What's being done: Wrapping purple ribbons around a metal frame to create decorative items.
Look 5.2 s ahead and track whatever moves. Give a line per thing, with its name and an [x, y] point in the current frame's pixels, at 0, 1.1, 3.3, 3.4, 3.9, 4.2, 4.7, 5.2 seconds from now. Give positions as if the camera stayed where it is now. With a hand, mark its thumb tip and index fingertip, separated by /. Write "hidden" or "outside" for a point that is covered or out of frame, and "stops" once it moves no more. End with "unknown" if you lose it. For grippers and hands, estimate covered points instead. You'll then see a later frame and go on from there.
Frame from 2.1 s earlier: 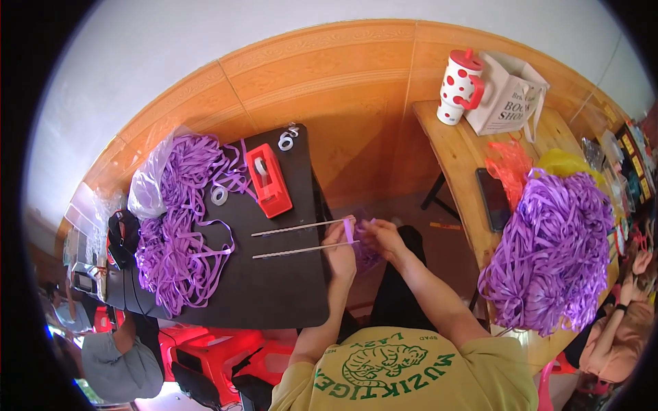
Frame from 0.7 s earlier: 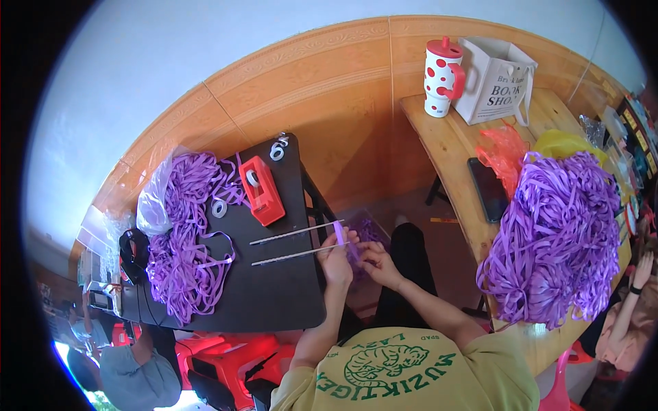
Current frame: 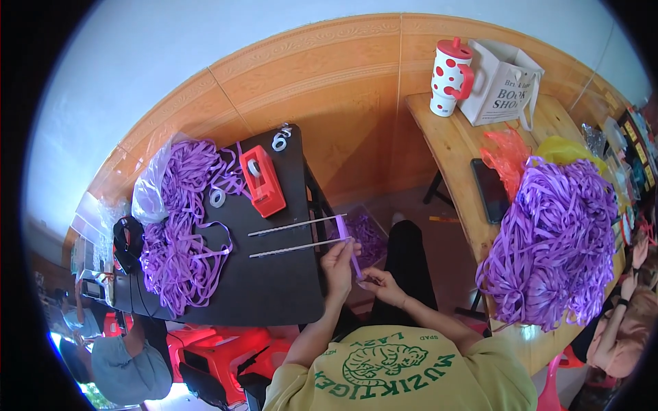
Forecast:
short purple ribbon strip: [347, 241] [350, 238] [343, 227] stops
left hand: [350, 244]/[352, 239] [363, 273]/[365, 277] [342, 229]/[345, 221] [342, 234]/[344, 226] [342, 239]/[344, 228] [338, 245]/[340, 233] [338, 243]/[348, 237] [334, 241]/[348, 236]
right hand: [362, 285]/[359, 278] [360, 264]/[350, 255] [354, 234]/[351, 234] [358, 238]/[354, 232] [349, 249]/[347, 251] stops

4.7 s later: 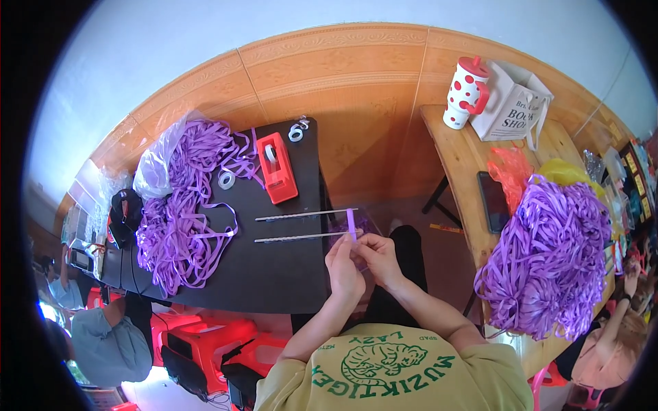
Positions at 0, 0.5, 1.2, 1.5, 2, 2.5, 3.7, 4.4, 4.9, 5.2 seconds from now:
left hand: [346, 236]/[356, 231] [343, 233]/[356, 230] [346, 233]/[358, 232] [350, 232]/[362, 233] [353, 230]/[364, 230] [358, 236]/[367, 231] [348, 232]/[361, 231] [339, 224]/[354, 231] [337, 221]/[354, 231] [341, 216]/[353, 228]
right hand: [355, 243]/[353, 247] [356, 242]/[353, 247] [334, 175]/[334, 174] [293, 172]/[287, 166] [283, 173]/[287, 176] [286, 188]/[287, 189] [337, 195]/[340, 194] [359, 221]/[360, 222] stops

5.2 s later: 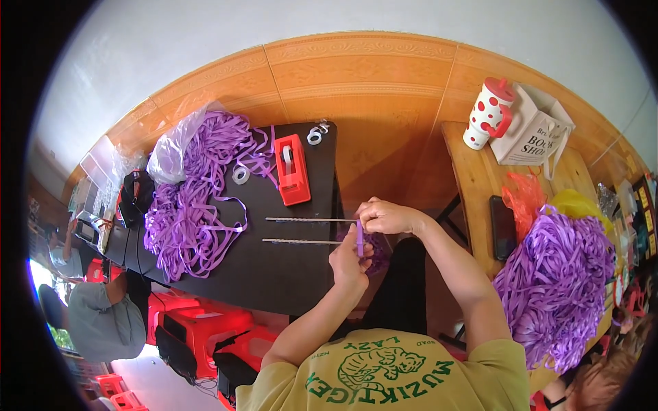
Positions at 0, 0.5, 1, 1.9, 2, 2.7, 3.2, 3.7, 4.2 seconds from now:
left hand: [351, 226]/[361, 239] [355, 228]/[359, 238] [356, 229]/[359, 237] [356, 240]/[360, 241] [357, 240]/[360, 241] [363, 239]/[363, 237] [365, 239]/[364, 237] [361, 239]/[362, 235] [358, 240]/[358, 238]
right hand: [366, 231]/[368, 234] [371, 226]/[375, 228] [370, 225]/[371, 232] [352, 234]/[348, 236] [353, 234]/[348, 236] [366, 212]/[357, 211] [358, 235]/[358, 233] [363, 231]/[362, 230] [371, 220]/[374, 218]

